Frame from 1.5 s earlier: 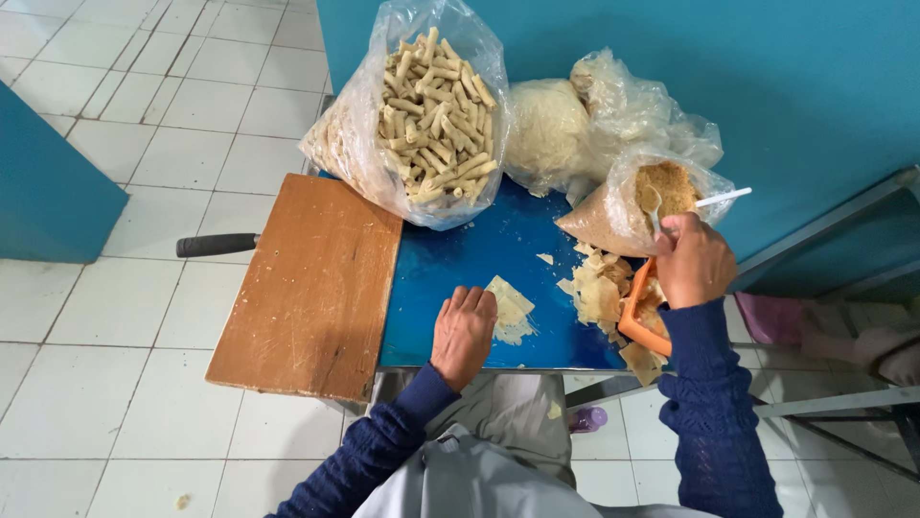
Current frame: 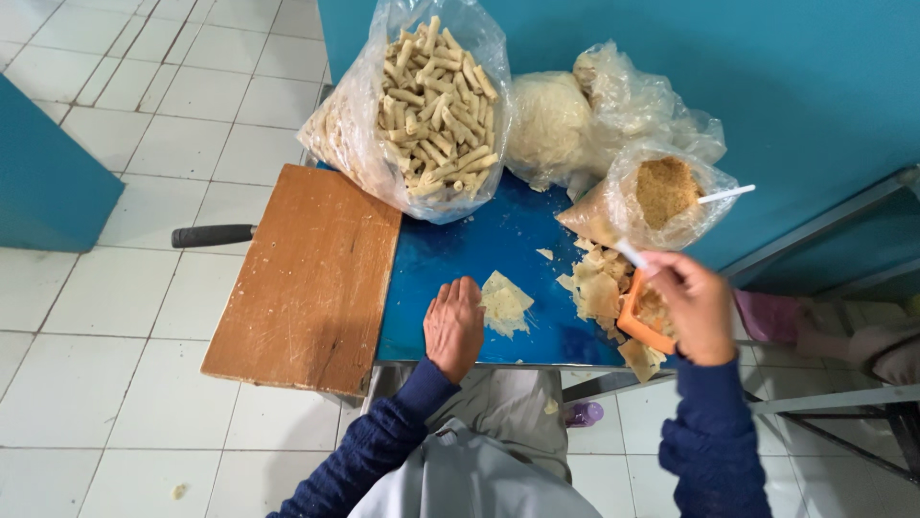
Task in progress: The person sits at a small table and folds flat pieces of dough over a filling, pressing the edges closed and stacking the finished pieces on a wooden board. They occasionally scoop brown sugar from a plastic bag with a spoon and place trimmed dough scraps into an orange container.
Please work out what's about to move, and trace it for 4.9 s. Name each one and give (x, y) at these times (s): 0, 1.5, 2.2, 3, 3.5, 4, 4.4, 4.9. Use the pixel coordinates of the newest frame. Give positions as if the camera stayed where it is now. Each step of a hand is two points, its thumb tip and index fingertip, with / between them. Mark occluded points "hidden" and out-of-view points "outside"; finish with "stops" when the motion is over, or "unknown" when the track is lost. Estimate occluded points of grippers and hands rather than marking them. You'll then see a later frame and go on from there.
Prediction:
white plastic spoon: (630, 253) (665, 202) stops
dough wrapper with filling: (505, 304) (497, 306) (495, 307) (492, 296) (491, 295) stops
right hand: (650, 268)/(643, 256) (657, 235)/(649, 210) (520, 309)/(517, 302) (505, 299)/(509, 297) (498, 316)/(498, 304) (495, 300)/(496, 295) stops

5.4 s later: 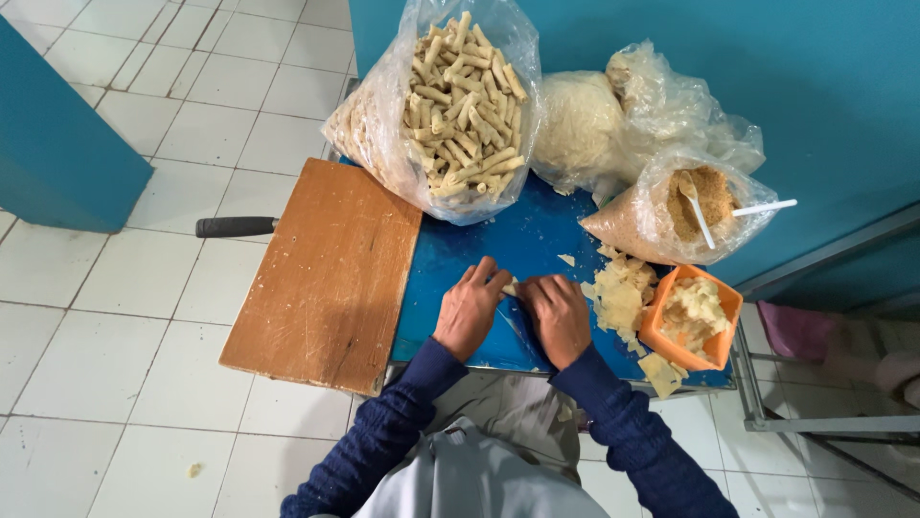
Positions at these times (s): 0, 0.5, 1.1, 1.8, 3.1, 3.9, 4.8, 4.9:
dough wrapper with filling: (509, 289) (507, 274) (518, 283) (523, 311) hidden hidden hidden hidden
small clear plastic bag: (643, 81) (643, 81) (643, 81) (643, 81) (668, 67) (667, 91) (557, 216) (554, 219)
left hand: (502, 296)/(508, 281) (484, 291)/(497, 255) (503, 298)/(501, 256) (492, 317)/(480, 290) (489, 326)/(473, 334) (497, 318)/(488, 307) (535, 295)/(461, 218) (546, 290)/(464, 208)
right hand: (527, 297)/(524, 287) (524, 288)/(520, 272) (532, 289)/(524, 275) (534, 307)/(530, 304) (662, 89)/(659, 26) (648, 85)/(650, 71) (599, 111)/(580, 122) (613, 107)/(589, 123)

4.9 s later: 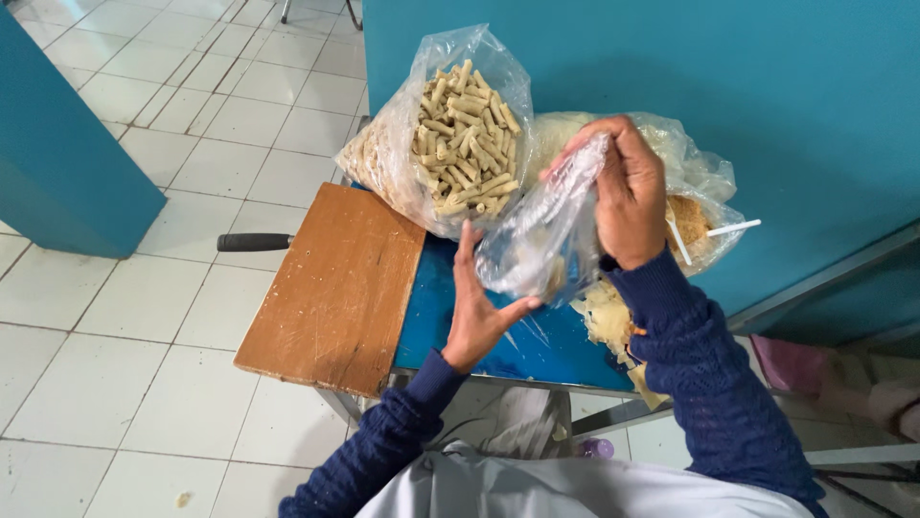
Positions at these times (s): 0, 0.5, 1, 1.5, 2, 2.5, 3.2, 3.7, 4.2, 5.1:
small clear plastic bag: (543, 233) (493, 282) (570, 72) hidden hidden hidden hidden hidden hidden hidden
thick stack of dough wrappers: hidden hidden (563, 293) (563, 293) (563, 293) (563, 293) (563, 293) (563, 293) (564, 302) (379, 292)
left hand: (538, 304)/(463, 226) (494, 259)/(494, 227) (508, 321)/(510, 276) (509, 325)/(507, 282) (509, 321)/(502, 277) (509, 323)/(502, 278) (510, 323)/(502, 280) (509, 324)/(500, 267) (475, 280)/(481, 262) (486, 311)/(492, 304)
right hand: (591, 136)/(572, 150) (501, 283)/(480, 251) (581, 76)/outside (503, 105)/(508, 99) (512, 108)/(519, 110) (517, 154)/(516, 111) (520, 93)/(518, 80) (544, 144)/(532, 132) (556, 315)/(547, 281) (377, 282)/(383, 252)

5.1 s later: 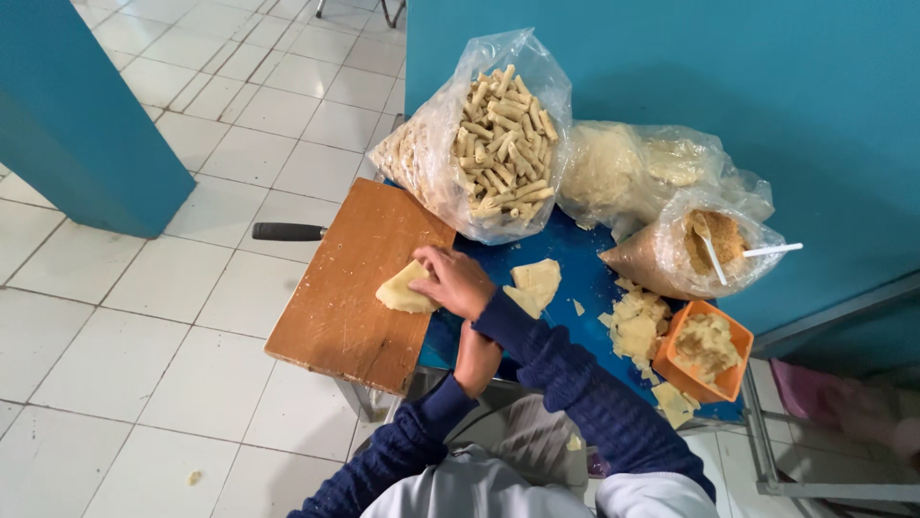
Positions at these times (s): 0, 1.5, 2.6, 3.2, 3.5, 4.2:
ragged stack of dough wrappers: (535, 283) (415, 254) (428, 256) stops
thin stack of dough wrappers: hidden (472, 346) (531, 328) (523, 325) (520, 334) (506, 330)
left hand: (509, 316)/(515, 309) (448, 305)/(485, 313) (504, 315)/(526, 314) (512, 321)/(516, 326) (529, 333)/(516, 328) (499, 316)/(495, 324)
right hand: (404, 280)/(411, 251) (414, 242)/(422, 211) (552, 326)/(547, 320) (536, 329)/(538, 325) (537, 337)/(532, 335) (555, 297)/(551, 290)

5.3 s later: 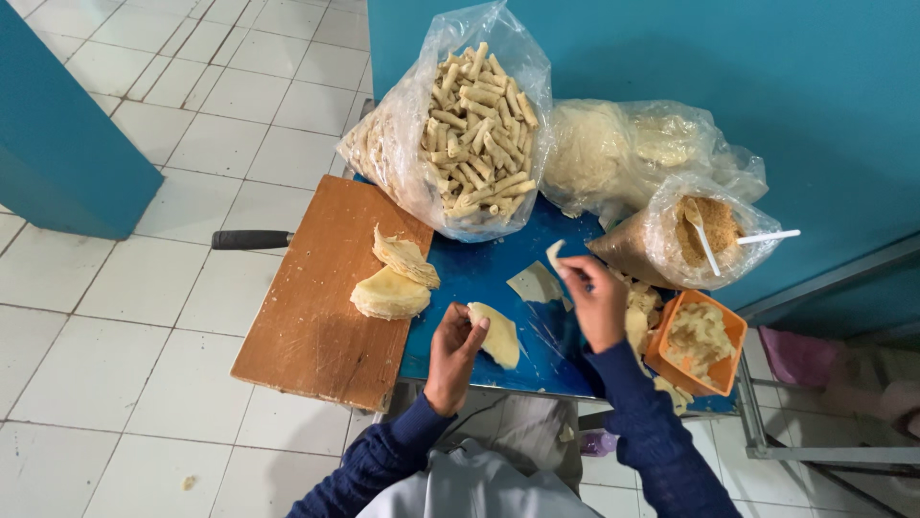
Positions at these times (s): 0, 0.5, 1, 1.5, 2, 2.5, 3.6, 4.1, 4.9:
single dough wrapper: (555, 256) (534, 284) stops
single dough wrapper: hidden hidden hidden (524, 343) (554, 274) (535, 294) stops
single dough wrapper: hidden hidden hidden hidden hidden hidden (570, 286) (540, 298) (538, 301)
left hand: (487, 318)/(477, 324) (480, 317)/(478, 324) (490, 318)/(500, 324) (497, 326)/(497, 326) (476, 316)/(481, 322) (486, 321)/(487, 322) (474, 320)/(480, 313) (474, 322)/(469, 321) (493, 337)/(491, 335)
right hand: (561, 276)/(558, 269) (537, 304)/(533, 296) (520, 330)/(519, 324) (537, 327)/(531, 328) (560, 285)/(557, 280) (530, 319)/(530, 304) (579, 282)/(573, 278) (547, 323)/(535, 307) (524, 333)/(523, 331)

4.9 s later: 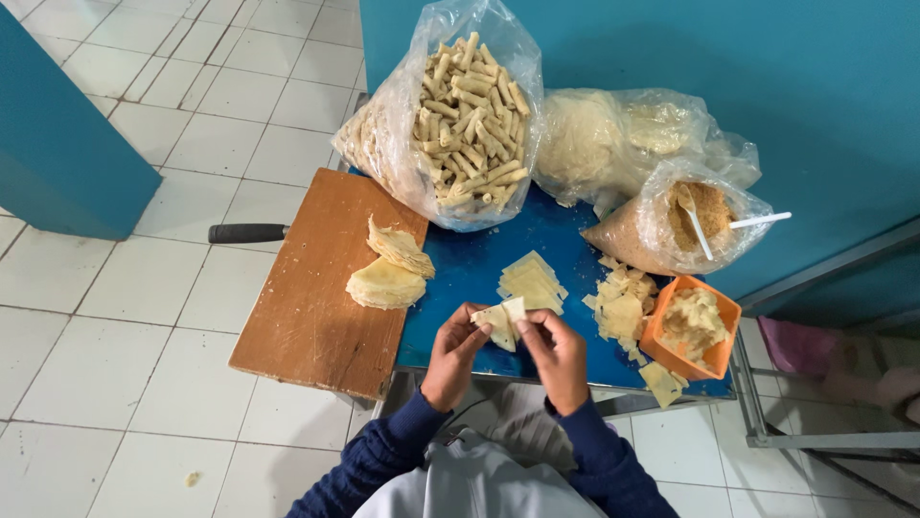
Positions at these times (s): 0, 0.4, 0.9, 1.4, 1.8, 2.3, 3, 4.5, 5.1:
thin stack of dough wrappers: (497, 325) (489, 324) (486, 325) (511, 328) (515, 348) (529, 313) (537, 319) stops
single dough wrapper: (513, 311) (561, 304) (536, 299) stops
left hand: (490, 326)/(487, 325) (470, 320)/(464, 322) (477, 322)/(459, 319) (512, 333)/(500, 306) (514, 354)/(504, 294) (514, 329)/(515, 292) (532, 353)/(529, 318) (529, 348)/(528, 314) (522, 344)/(516, 307)
right hand: (520, 322)/(519, 320) (573, 302)/(569, 295) (543, 323)/(531, 309) (529, 332)/(534, 331) (524, 354)/(537, 339) (540, 321)/(555, 299) (573, 327)/(582, 300) (593, 344)/(587, 313) (580, 324)/(551, 296)

